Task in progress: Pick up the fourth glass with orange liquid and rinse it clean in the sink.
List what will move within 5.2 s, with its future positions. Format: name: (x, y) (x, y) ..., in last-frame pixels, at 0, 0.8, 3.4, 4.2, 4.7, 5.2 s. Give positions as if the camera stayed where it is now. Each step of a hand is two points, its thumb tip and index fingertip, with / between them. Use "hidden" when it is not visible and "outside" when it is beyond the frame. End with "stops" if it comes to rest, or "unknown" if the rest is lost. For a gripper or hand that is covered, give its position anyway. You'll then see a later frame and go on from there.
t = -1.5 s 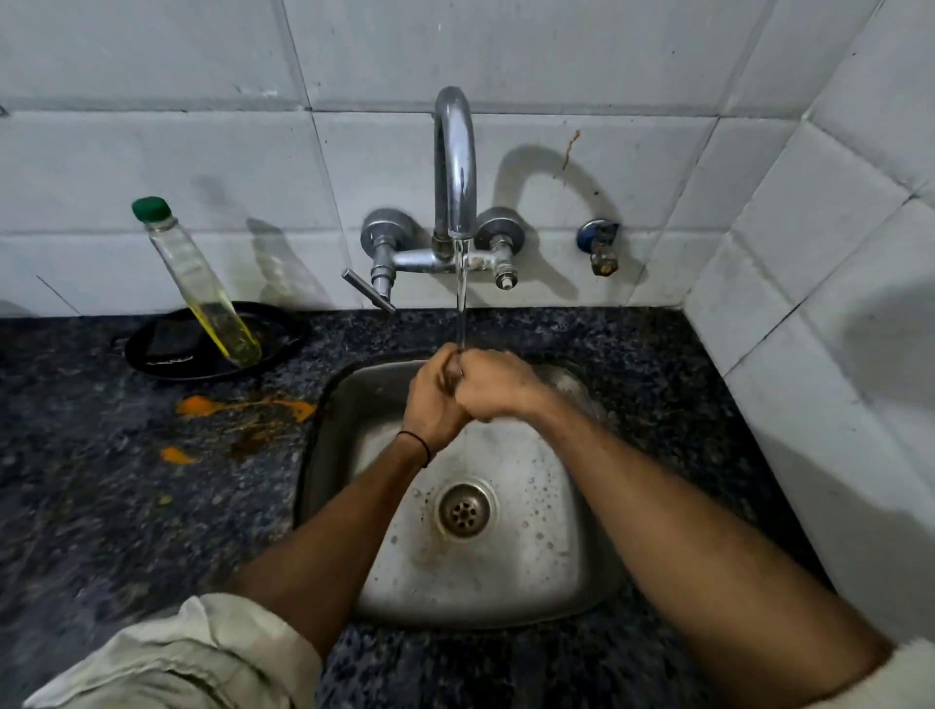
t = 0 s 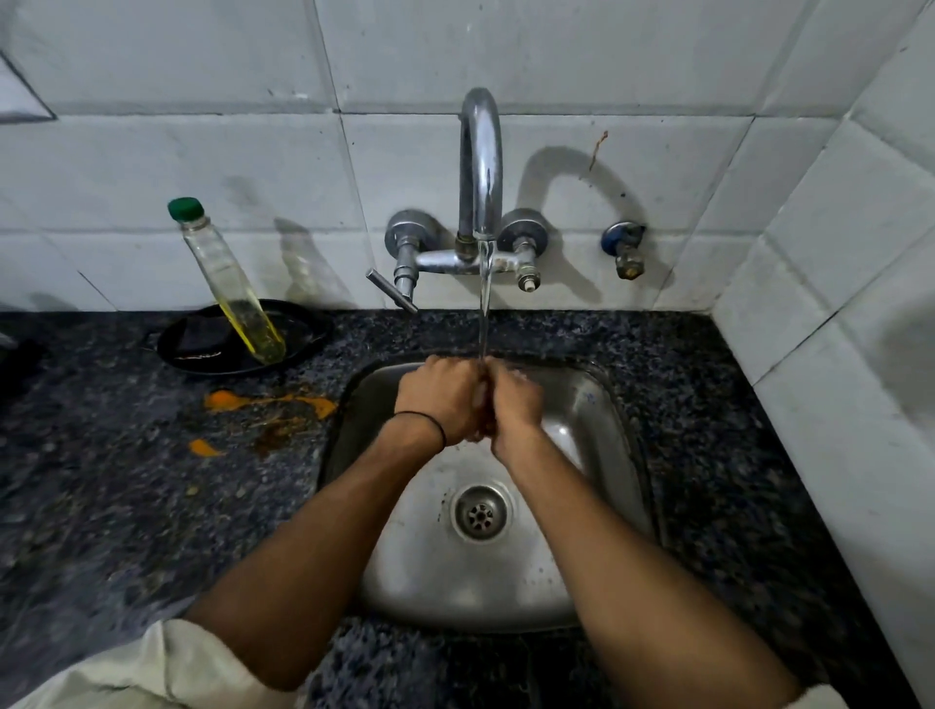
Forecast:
clear drinking glass: (485, 402) hidden (475, 415) (462, 399) stops
left hand: (486, 397)/(482, 378) (496, 400)/(484, 393) (472, 429)/(473, 395) (475, 416)/(475, 385) (481, 435)/(474, 391) (483, 440)/(477, 385)
right hand: (482, 361)/(473, 382) (452, 357)/(471, 375) (494, 441)/(464, 437) (460, 409)/(449, 406) (475, 439)/(469, 427) (485, 437)/(465, 420)

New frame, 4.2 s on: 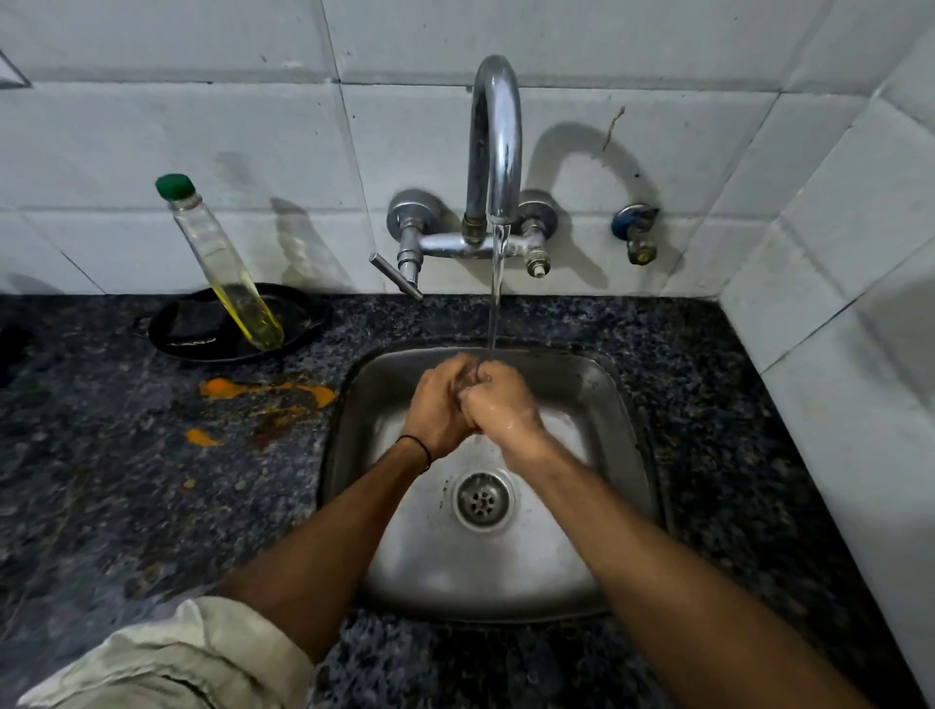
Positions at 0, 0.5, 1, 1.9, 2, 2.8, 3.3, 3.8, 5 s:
clear drinking glass: (467, 389) (469, 396) (474, 393) (475, 401) (473, 398) (491, 397) (468, 427) (482, 371) (481, 420)
left hand: (481, 406)/(480, 374) (486, 425)/(479, 379) (488, 430)/(483, 374) (495, 424)/(482, 381) (504, 418)/(484, 381) (498, 423)/(492, 377) (456, 425)/(465, 411) (425, 281)/(423, 299) (510, 429)/(482, 384)
right hand: (466, 399)/(456, 396) (482, 430)/(476, 417) (493, 428)/(472, 411) (525, 414)/(479, 406) (522, 411)/(481, 401) (496, 357)/(480, 380) (448, 384)/(458, 411) (454, 361)/(476, 374) (498, 430)/(474, 432)

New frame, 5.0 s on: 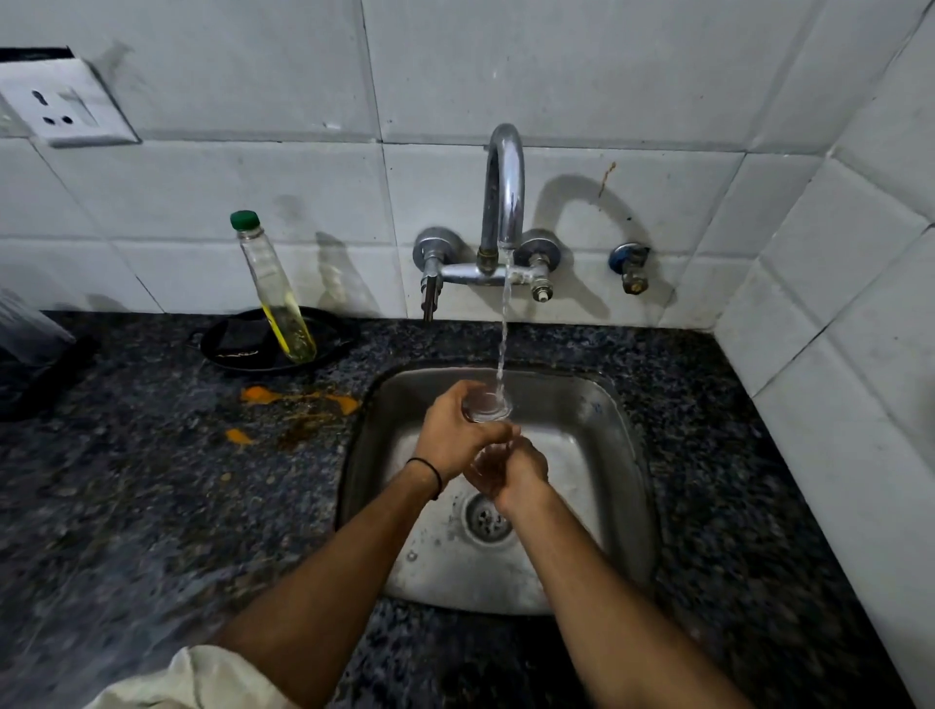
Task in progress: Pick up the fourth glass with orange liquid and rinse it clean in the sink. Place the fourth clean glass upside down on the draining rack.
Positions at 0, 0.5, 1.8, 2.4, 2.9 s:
clear drinking glass: (489, 427) (485, 442) (176, 372) outside outside
left hand: (515, 432)/(491, 393) (513, 444)/(486, 397) outside/(19, 451) outside outside
right hand: (505, 438)/(483, 439) (456, 480)/(491, 442) (131, 373)/(155, 379) outside outside

